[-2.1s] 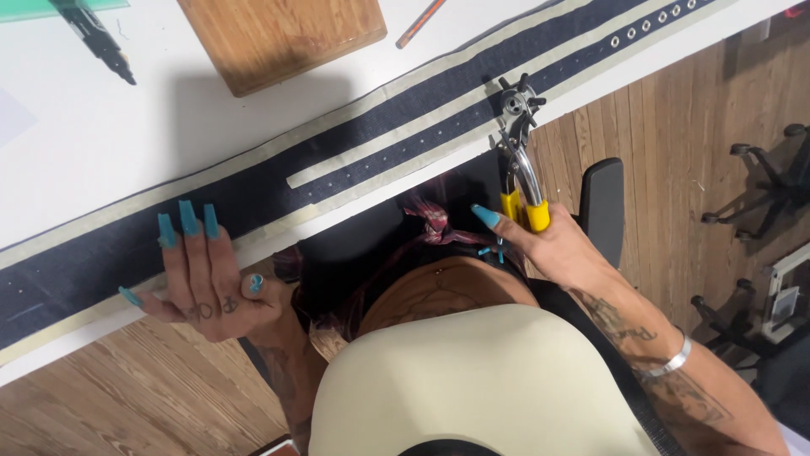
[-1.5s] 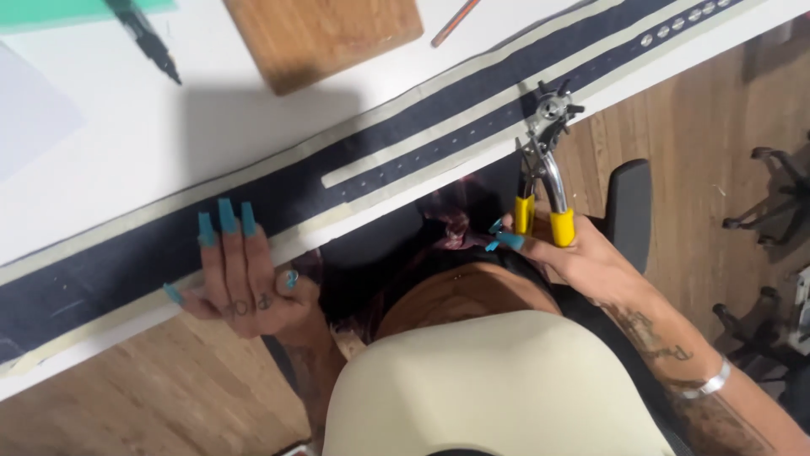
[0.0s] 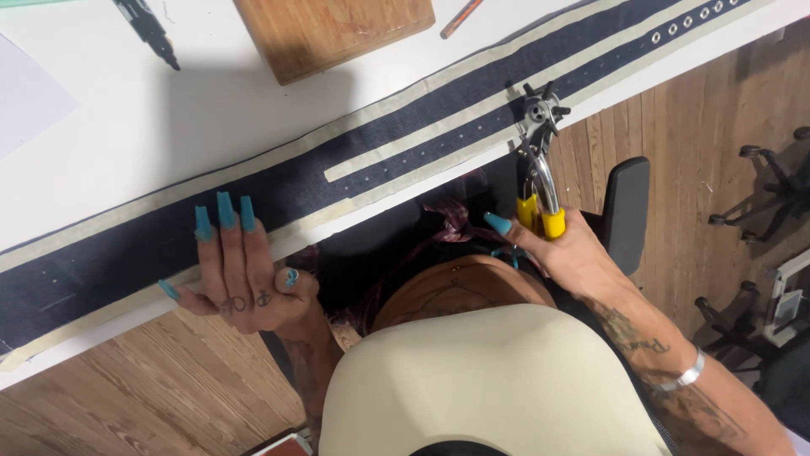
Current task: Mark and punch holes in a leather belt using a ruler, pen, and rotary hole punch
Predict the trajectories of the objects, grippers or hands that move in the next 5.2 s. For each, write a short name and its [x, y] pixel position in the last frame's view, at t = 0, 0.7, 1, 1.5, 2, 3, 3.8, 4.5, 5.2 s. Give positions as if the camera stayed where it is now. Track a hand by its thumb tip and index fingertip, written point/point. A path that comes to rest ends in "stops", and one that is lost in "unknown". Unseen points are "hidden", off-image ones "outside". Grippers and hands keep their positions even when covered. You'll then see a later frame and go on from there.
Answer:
rotary hole punch with yellow handles: [540, 161] [519, 174] [520, 171] [519, 172] [521, 168] [513, 170] [501, 174] stops
right hand: [506, 231]/[529, 252] [485, 250]/[481, 233] [487, 245]/[489, 234] [490, 241]/[492, 233] [490, 228]/[499, 245] [472, 254]/[481, 252] [475, 256]/[476, 246] [496, 260]/[494, 252] [484, 257]/[499, 262]

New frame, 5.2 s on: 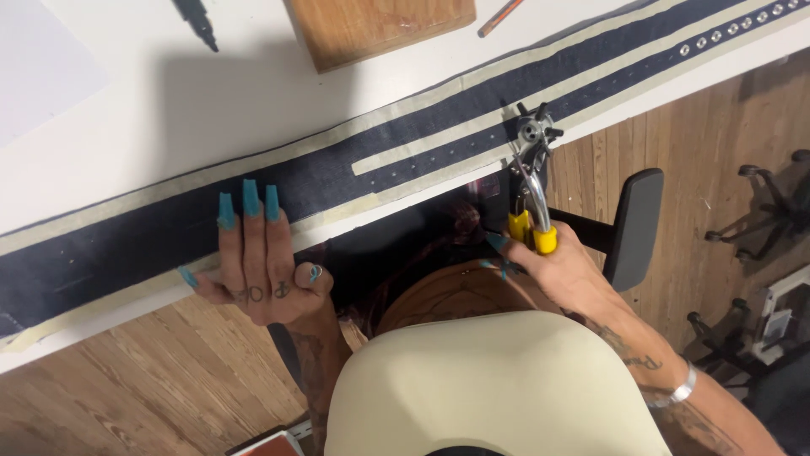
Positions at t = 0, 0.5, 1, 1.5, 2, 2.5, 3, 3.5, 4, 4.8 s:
rotary hole punch with yellow handles: [532, 176] [530, 172] [516, 184] [514, 180] [515, 178] [517, 175] [499, 189] stops
left hand: [319, 280]/[284, 201] [313, 283]/[279, 202] [315, 279]/[279, 197] [315, 275]/[281, 197] [315, 275]/[281, 195] [297, 276]/[275, 192] [286, 286]/[272, 210] [287, 290]/[268, 213] [284, 293]/[266, 209] [485, 293]/[469, 241]
right hand: [506, 257]/[520, 263] [497, 251]/[508, 249] [489, 269]/[482, 251] [488, 263]/[486, 252] [490, 251]/[503, 264] [488, 240]/[519, 253] [474, 263]/[476, 270] [476, 261]/[497, 275] [477, 253]/[509, 268] [489, 274]/[495, 273]

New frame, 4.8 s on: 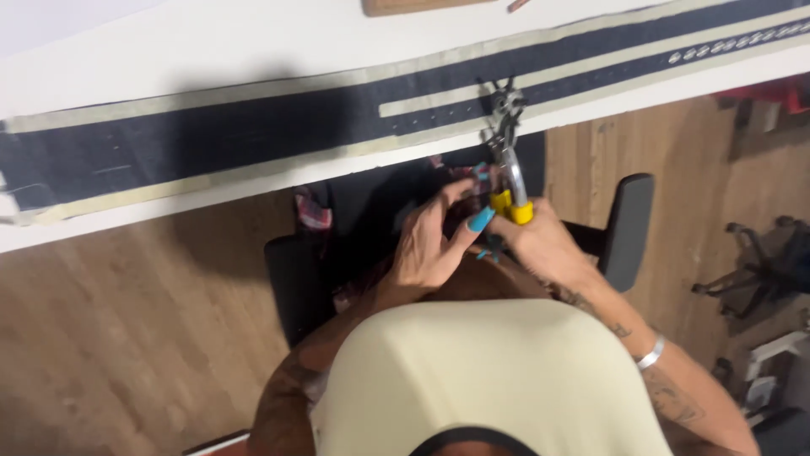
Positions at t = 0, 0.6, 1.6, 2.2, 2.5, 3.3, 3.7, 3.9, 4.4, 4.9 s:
rotary hole punch with yellow handles: [508, 151] [512, 155] [493, 161] [486, 156] [492, 155] [495, 163] [487, 163] [487, 156] [475, 160] [477, 152]
left hand: [485, 217]/[473, 180] [536, 185]/[510, 191] [302, 190]/[263, 134] [291, 193]/[241, 140] [286, 199]/[238, 136] [456, 244]/[443, 198] [510, 221]/[483, 208] [499, 215]/[474, 187] [346, 167]/[325, 125] [334, 166]/[321, 130]
right hand: [486, 229]/[491, 231] [484, 235]/[500, 239] [473, 234]/[454, 219] [470, 225]/[452, 230] [475, 219]/[474, 203] [463, 232]/[479, 241] [468, 229]/[472, 213] [456, 234]/[461, 227] [445, 232]/[446, 220] [456, 217]/[448, 227]

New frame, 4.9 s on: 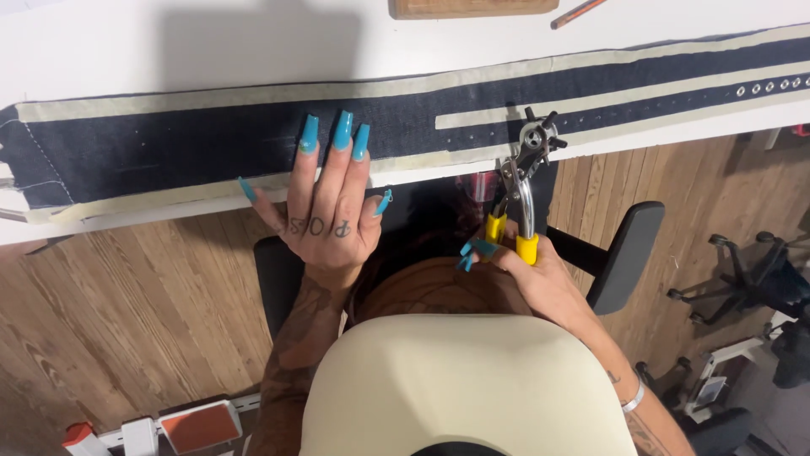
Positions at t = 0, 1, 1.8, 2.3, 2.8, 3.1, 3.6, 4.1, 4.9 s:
rotary hole punch with yellow handles: [523, 185] [508, 195] [504, 199] [502, 188] [504, 190] [505, 186] [500, 202] stops
left hand: [381, 199]/[366, 152] [537, 271]/[501, 257] [372, 200]/[343, 161] [357, 208]/[342, 157] [420, 268]/[412, 237] [514, 250]/[493, 202] [410, 179]/[409, 189] [396, 166]/[420, 196] [398, 175]/[409, 160]
right hand: [493, 252]/[480, 258] [480, 255]/[486, 265] [474, 262]/[456, 255] [476, 253]/[470, 261] [476, 255]/[487, 266] [485, 259]/[486, 259] [461, 264]/[453, 253] [471, 254]/[449, 258] [472, 249]/[459, 258]

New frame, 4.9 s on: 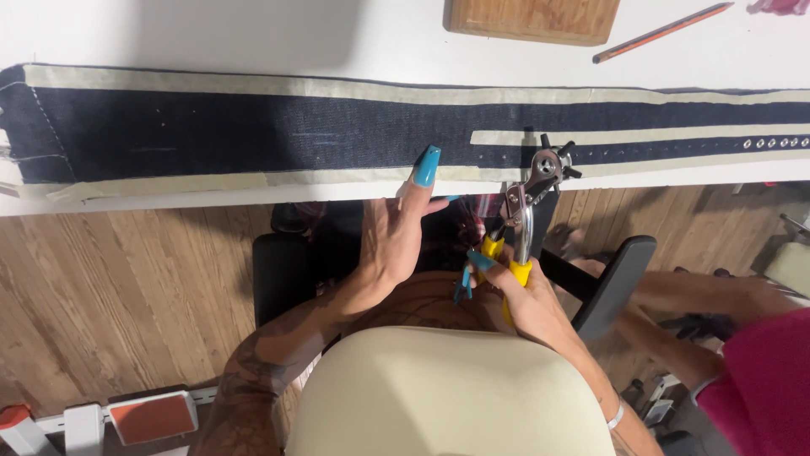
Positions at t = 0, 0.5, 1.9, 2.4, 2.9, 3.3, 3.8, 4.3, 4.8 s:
left hand: [428, 184]/[434, 168] [539, 251]/[504, 249] [403, 215]/[389, 161] [400, 213]/[386, 156] [402, 213]/[387, 152] [401, 212]/[388, 154] [400, 213]/[390, 151] [400, 214]/[389, 153] [469, 281]/[453, 251]
right hand: [488, 265]/[472, 272] [488, 272]/[491, 271] [472, 288]/[454, 260] [475, 287]/[460, 257] [478, 280]/[463, 262] [478, 276]/[467, 271] [478, 276]/[473, 275] [478, 274]/[473, 278] [458, 283]/[475, 291]

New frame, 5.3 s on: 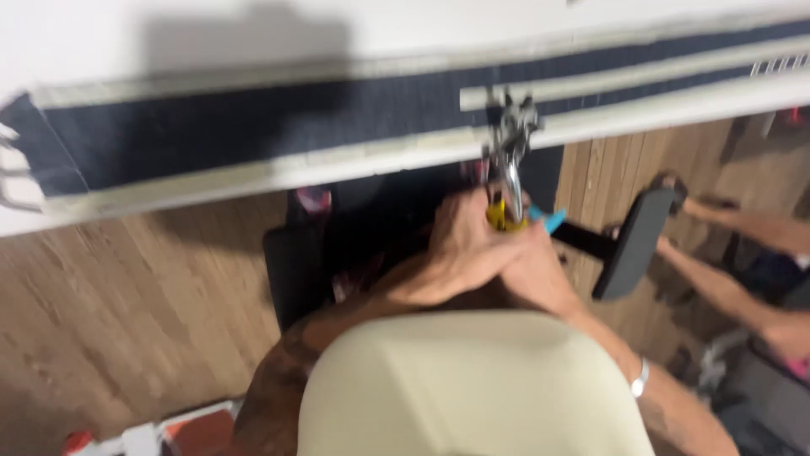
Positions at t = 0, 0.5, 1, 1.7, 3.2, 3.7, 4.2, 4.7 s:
rotary hole punch with yellow handles: [510, 162] [506, 169] [501, 163] [500, 167] [503, 164] [495, 171] [498, 181] [748, 254]
left hand: [544, 231]/[516, 214] [437, 202]/[415, 175] [417, 166]/[402, 111] [409, 165]/[402, 105] [446, 244]/[420, 224] [544, 241]/[515, 216] [539, 245]/[503, 194] [373, 187]/[347, 118]
right hand: [484, 266]/[494, 271] [463, 241]/[461, 242] [475, 234]/[460, 218] [473, 234]/[460, 227] [471, 233]/[489, 250] [473, 241]/[479, 242] [480, 264]/[472, 265] [765, 316]/[746, 261]

